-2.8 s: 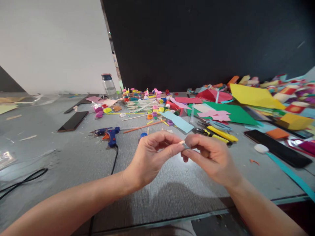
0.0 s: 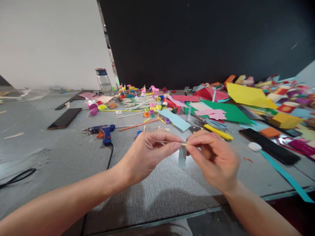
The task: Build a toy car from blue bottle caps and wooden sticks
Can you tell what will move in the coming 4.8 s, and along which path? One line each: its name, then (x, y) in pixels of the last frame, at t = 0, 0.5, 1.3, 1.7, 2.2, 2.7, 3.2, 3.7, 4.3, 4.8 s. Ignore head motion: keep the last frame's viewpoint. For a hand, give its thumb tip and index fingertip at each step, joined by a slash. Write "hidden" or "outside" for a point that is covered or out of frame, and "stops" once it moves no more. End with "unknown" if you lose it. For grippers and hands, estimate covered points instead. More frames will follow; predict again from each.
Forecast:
light blue paper strip: (183, 156) (179, 156) (177, 162) (176, 167) (176, 165) (177, 165) (179, 163) (173, 142) (140, 166) (132, 173)
thin wooden stick: (172, 144) (171, 144) hidden hidden (163, 148) (163, 148) (165, 144) hidden hidden hidden
yellow and black snips: hidden hidden hidden hidden hidden hidden hidden (211, 145) (204, 143) (214, 155)
left hand: (182, 145)/(188, 147) (181, 145)/(185, 148) (179, 150)/(181, 157) (177, 152)/(178, 155) (177, 150)/(180, 154) (177, 150)/(180, 153) (180, 147)/(181, 150) (170, 129)/(171, 131) (134, 145)/(135, 149) (124, 155)/(125, 153)
right hand: (187, 146)/(188, 148) (187, 148)/(186, 148) (185, 155)/(181, 156) (183, 148)/(185, 159) (183, 150)/(184, 158) (181, 150)/(186, 159) (193, 136)/(190, 148) (214, 115)/(214, 120) (202, 144)/(206, 137) (210, 158)/(212, 143)

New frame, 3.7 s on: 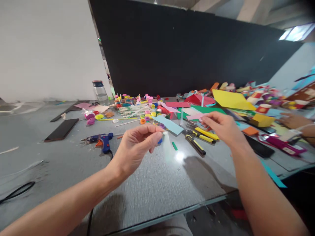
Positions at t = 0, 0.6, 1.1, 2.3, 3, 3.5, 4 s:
light blue paper strip: (167, 144) (142, 165) (136, 170) (139, 173) (138, 175) (141, 174) (144, 178)
yellow and black snips: (195, 144) (195, 144) (202, 152) (160, 163) (157, 167) (195, 142) (196, 153)
left hand: (164, 134)/(165, 136) (136, 148)/(137, 151) (129, 157)/(129, 156) (134, 161)/(135, 161) (136, 161)/(136, 163) (136, 160)/(137, 162) (144, 162)/(145, 165)
right hand: (201, 120)/(202, 124) (195, 146)/(198, 140) (202, 157)/(203, 144) (171, 173)/(167, 153) (176, 172)/(167, 159) (197, 148)/(202, 144) (192, 149)/(189, 148)

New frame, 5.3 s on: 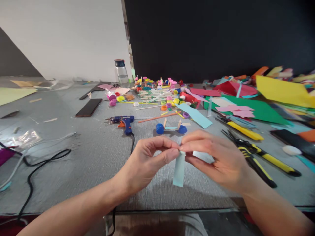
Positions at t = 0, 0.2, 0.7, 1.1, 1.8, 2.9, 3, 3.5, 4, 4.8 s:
light blue paper strip: (179, 169) (180, 171) (179, 169) (181, 168) (184, 170) (188, 163) (187, 158) (184, 157) (179, 148) (180, 144)
left hand: (182, 152)/(183, 155) (184, 153)/(184, 155) (182, 153)/(187, 155) (182, 153)/(186, 155) (185, 157)/(186, 156) (184, 156)/(189, 159) (184, 157)/(189, 159) (186, 159)/(186, 161) (182, 156)/(178, 163) (181, 154)/(181, 160)
right hand: (189, 157)/(182, 154) (188, 157)/(182, 158) (190, 157)/(185, 161) (190, 157)/(186, 162) (190, 159)/(188, 165) (191, 159)/(191, 160) (191, 159)/(192, 160) (188, 158)/(190, 160) (186, 156)/(190, 158) (189, 154)/(192, 158)

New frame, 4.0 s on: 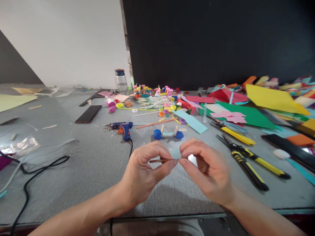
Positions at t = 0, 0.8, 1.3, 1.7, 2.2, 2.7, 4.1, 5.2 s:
light blue paper strip: (175, 153) (176, 149) (174, 149) (175, 151) (174, 151) (175, 150) (189, 174) (185, 158)
left hand: (178, 161)/(174, 167) (177, 159)/(177, 164) (177, 158)/(171, 166) (177, 158)/(171, 167) (177, 158)/(171, 166) (178, 158)/(173, 167) (178, 167)/(181, 167) (179, 165)/(179, 164)
right hand: (182, 160)/(185, 162) (184, 158)/(186, 162) (185, 157)/(183, 161) (183, 158)/(185, 164) (185, 156)/(184, 162) (183, 158)/(183, 162) (190, 168)/(186, 171) (185, 161)/(189, 165)

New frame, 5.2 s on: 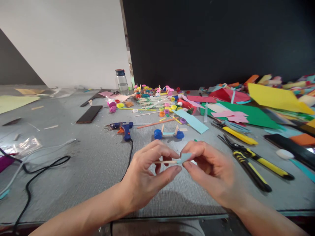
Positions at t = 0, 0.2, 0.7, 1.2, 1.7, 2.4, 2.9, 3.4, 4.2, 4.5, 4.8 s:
light blue paper strip: (185, 158) (185, 159) (185, 168) (190, 179) (190, 175) (189, 165) (180, 152) (179, 149) (185, 152) (183, 152) (181, 151)
left hand: (179, 166)/(178, 165) (177, 163)/(178, 168) (175, 166)/(179, 166) (171, 169)/(181, 170) (172, 172)/(182, 176) (177, 171)/(181, 172) (176, 163)/(171, 168) (178, 161)/(171, 166) (183, 163)/(174, 165) (181, 161)/(173, 165) (181, 163)/(171, 168)
right hand: (185, 162)/(189, 165) (186, 164)/(188, 168) (190, 170)/(187, 159) (193, 173)/(188, 177) (187, 172)/(183, 173) (185, 169)/(190, 175) (183, 157)/(187, 166) (179, 158)/(190, 169) (182, 161)/(191, 171) (181, 160)/(190, 171) (181, 159)/(189, 168)

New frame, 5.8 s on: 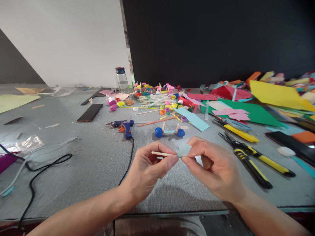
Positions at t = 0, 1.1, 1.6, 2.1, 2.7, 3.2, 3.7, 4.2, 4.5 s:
light blue paper strip: (184, 151) (185, 151) (183, 148) (183, 151) (179, 147) stops
right hand: (184, 157)/(192, 165) (186, 156)/(193, 165) (182, 153)/(192, 161) (184, 158)/(192, 165) (179, 154)/(186, 163) (182, 154)/(188, 163) (182, 155)/(187, 164) (179, 153)/(187, 163) (180, 153)/(187, 163)

